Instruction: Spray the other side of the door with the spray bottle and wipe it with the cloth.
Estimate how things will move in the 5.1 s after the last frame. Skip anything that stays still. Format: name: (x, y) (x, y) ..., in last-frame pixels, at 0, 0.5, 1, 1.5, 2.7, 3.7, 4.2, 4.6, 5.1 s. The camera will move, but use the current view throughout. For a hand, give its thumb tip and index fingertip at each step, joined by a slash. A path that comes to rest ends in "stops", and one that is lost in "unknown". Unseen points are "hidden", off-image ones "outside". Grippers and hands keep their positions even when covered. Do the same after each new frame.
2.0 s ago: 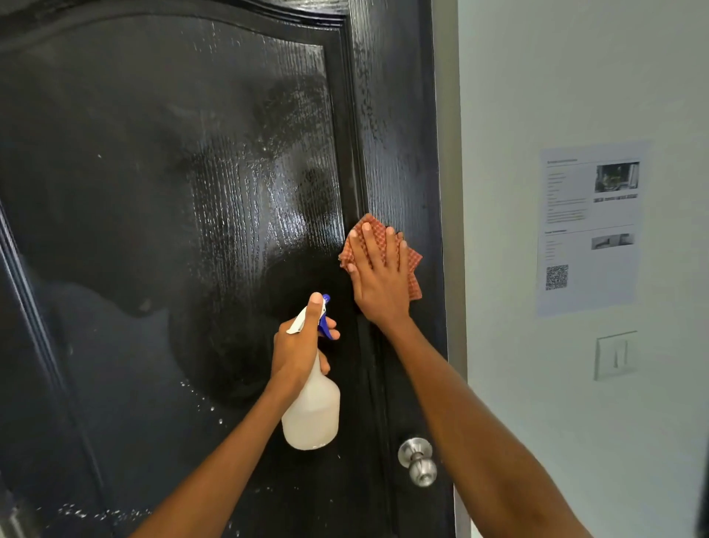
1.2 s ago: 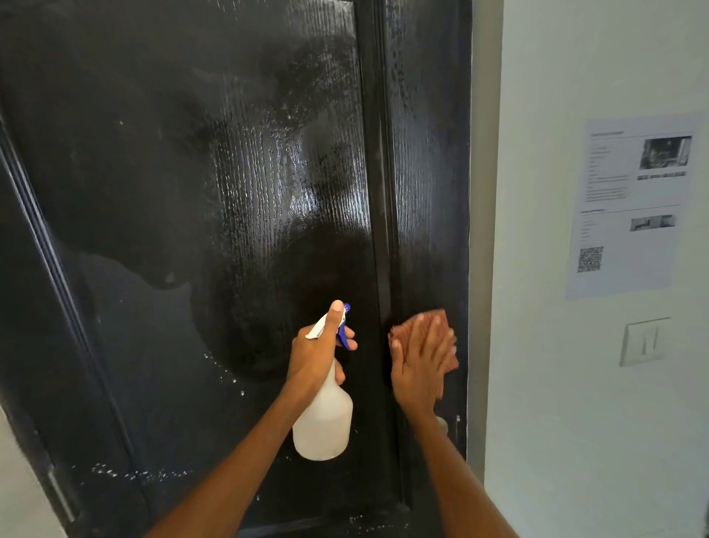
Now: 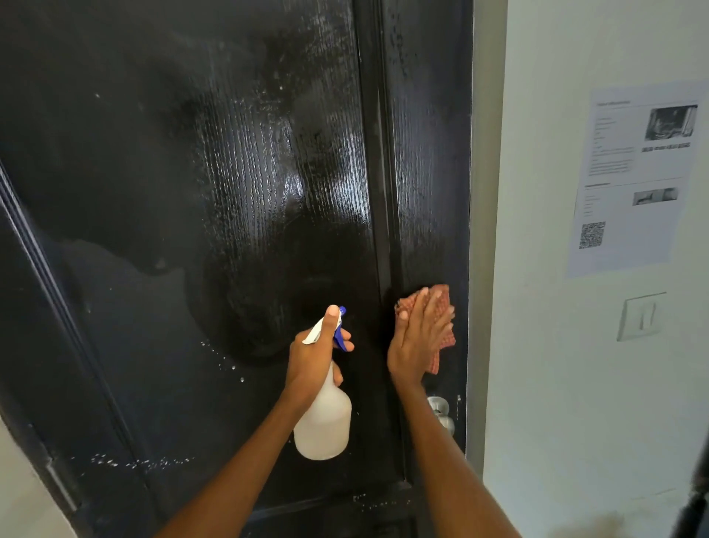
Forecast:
white spray bottle with blue trigger: (323, 399) (344, 313) (345, 325) (346, 360) (321, 423) (300, 437) (298, 438) (287, 452) (291, 454)
red checked cloth: (425, 325) (435, 275) (438, 284) (437, 299) (415, 385) (391, 392) (392, 425) (381, 382) (388, 462)
left hand: (334, 309)/(349, 338) (351, 221)/(363, 265) (359, 231)/(368, 271) (355, 268)/(367, 303) (332, 338)/(346, 362) (301, 371)/(319, 388) (305, 376)/(322, 390) (299, 388)/(313, 404) (307, 396)/(316, 411)
right hand: (406, 312)/(434, 290) (412, 274)/(428, 246) (413, 281)/(431, 255) (415, 294)/(433, 267) (398, 360)/(426, 354) (375, 369)/(402, 359) (377, 417)/(398, 410) (368, 367)/(394, 355) (383, 445)/(399, 446)

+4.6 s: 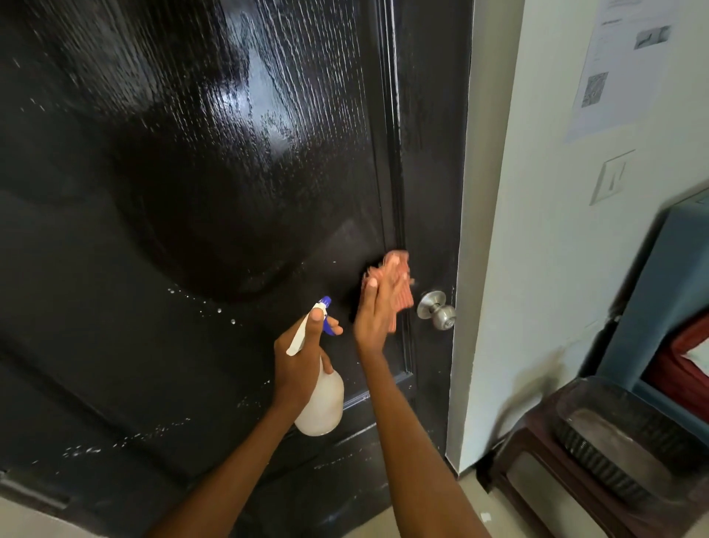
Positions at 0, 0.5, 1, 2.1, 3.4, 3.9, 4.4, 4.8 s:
white spray bottle with blue trigger: (320, 380) (323, 381) (298, 381) (226, 421) (121, 455) (90, 465) (76, 483) outside
red checked cloth: (389, 288) (394, 361) (376, 240) (380, 314) hidden (284, 333) (232, 340) (116, 256)
left hand: (316, 313)/(333, 327) (323, 320)/(335, 333) (283, 318)/(302, 331) (192, 355)/(227, 358) (58, 389)/(109, 383) (9, 404)/(89, 386) (9, 424)/(65, 409) outside
right hand: (373, 277)/(396, 259) (388, 348)/(399, 345) (349, 241)/(365, 211) (375, 314)/(399, 305) unknown

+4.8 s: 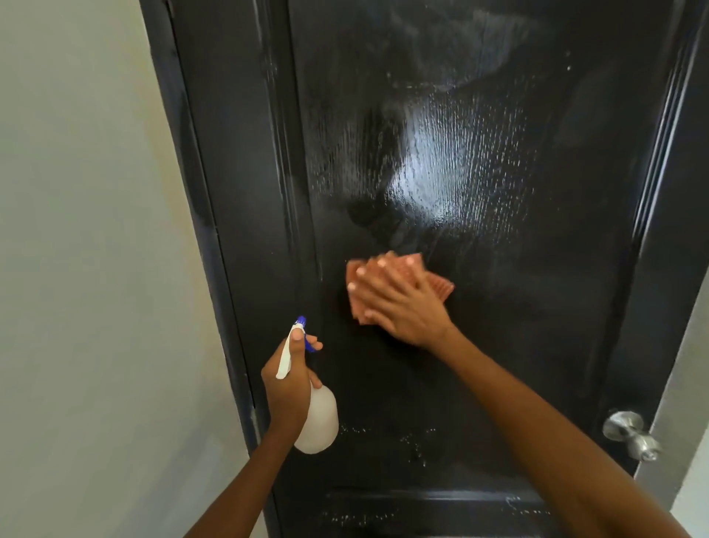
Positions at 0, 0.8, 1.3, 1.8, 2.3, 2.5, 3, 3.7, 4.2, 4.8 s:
white spray bottle with blue trigger: (315, 398) (295, 375) (260, 343) (237, 360) (237, 415) (245, 421) (269, 444) (276, 485) (272, 493) (263, 510)
red checked cloth: (393, 287) (357, 209) (336, 229) (304, 228) (281, 354) (314, 333) (333, 265) (346, 355) (342, 384) (318, 380)
left hand: (294, 335)/(313, 342) (278, 297)/(299, 312) (237, 248)/(261, 273) (219, 266)/(243, 292) (211, 329)/(236, 346) (229, 332)/(252, 352) (250, 363)/(269, 377) (260, 425)/(277, 430) (263, 448)/(275, 436) (253, 464)/(267, 455)
right hand: (371, 307)/(357, 276) (329, 232)/(316, 194) (319, 251)/(298, 216) (276, 256)/(265, 214) (298, 376)/(258, 361) (317, 348)/(286, 325) (309, 290)/(305, 252) (319, 374)/(316, 345) (312, 409)/(311, 370) (285, 399)/(287, 363)

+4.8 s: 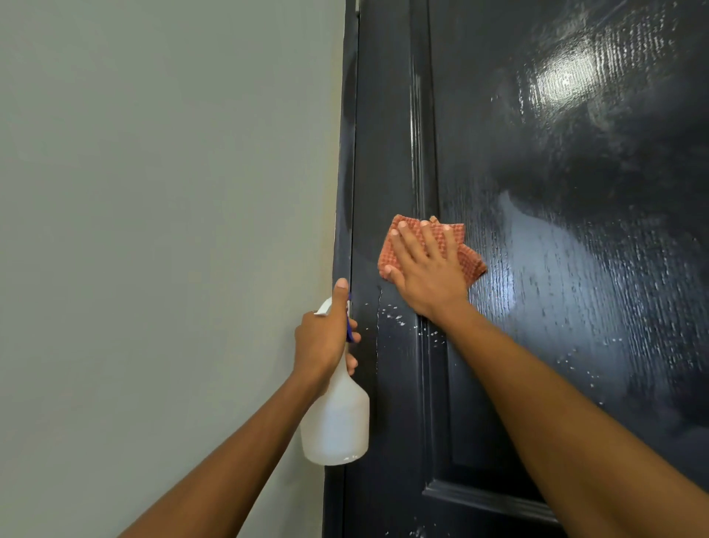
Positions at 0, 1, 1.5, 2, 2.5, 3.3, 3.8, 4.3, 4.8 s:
white spray bottle with blue trigger: (336, 396) (315, 513) (314, 485) (378, 449) (377, 436) (385, 398) (385, 451) (393, 472) (454, 479)
red checked cloth: (429, 252) (395, 430) (398, 337) (565, 250) (462, 322) (554, 202) (477, 376) (466, 309) (695, 310)
left hand: (342, 283)/(356, 324) (328, 375)/(349, 419) (330, 353)/(349, 390) (395, 324)/(409, 362) (390, 308)/(404, 348) (399, 284)/(410, 315) (394, 325)/(410, 366) (409, 337)/(424, 375) (464, 338)/(479, 385)
right hand: (389, 262)/(396, 227) (377, 471)/(355, 428) (371, 373)/(364, 334) (516, 260)/(533, 219) (441, 355)/(426, 320) (501, 211)/(517, 176) (444, 412)/(431, 371) (430, 341)/(427, 304) (632, 309)/(665, 266)

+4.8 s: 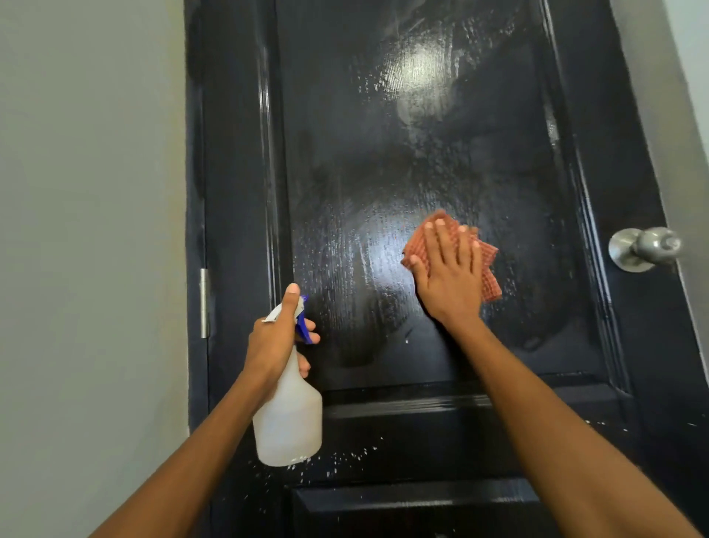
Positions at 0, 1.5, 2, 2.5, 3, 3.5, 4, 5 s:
white spray bottle with blue trigger: (288, 396) outside outside outside (227, 511) (239, 447) (221, 491) outside
red checked cloth: (451, 256) (314, 374) (320, 419) (439, 424) (352, 403) (342, 311) (335, 349) (330, 436)
left hand: (295, 288)/(312, 325) (240, 412)/(263, 444) (238, 412)/(262, 445) (257, 424)/(278, 454) (239, 388)/(261, 417) (251, 337)/(266, 372) (242, 372)/(254, 416) (229, 417)/(244, 454)
right hand: (418, 258)/(438, 227) (291, 393)/(284, 355) (295, 444)/(289, 403) (402, 434)/(408, 396) (320, 418)/(322, 378) (309, 325)/(316, 289) (304, 357)/(309, 321) (297, 454)/(298, 412)

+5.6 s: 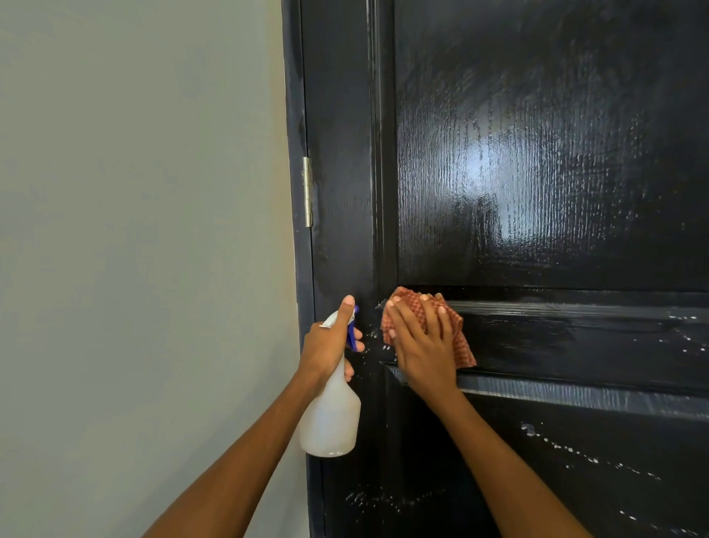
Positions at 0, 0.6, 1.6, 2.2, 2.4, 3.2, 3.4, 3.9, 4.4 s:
white spray bottle with blue trigger: (331, 396) (335, 397) (329, 399) (361, 402) (365, 404) (476, 391) (498, 390) (537, 393) (603, 335)
red checked cloth: (425, 326) (417, 325) (422, 317) (509, 320) (560, 333) outside outside outside outside
left hand: (348, 301)/(358, 335) (352, 302)/(361, 337) (344, 304)/(355, 333) (373, 307)/(386, 338) (378, 308)/(391, 341) (500, 286)/(510, 327) (527, 284)/(534, 325) (570, 286)/(576, 327) (655, 215)/(652, 275)
right hand: (393, 337)/(394, 305) (389, 341)/(385, 308) (394, 330)/(390, 299) (476, 330)/(479, 294) (529, 316)/(564, 295) outside (702, 318)/outside outside outside

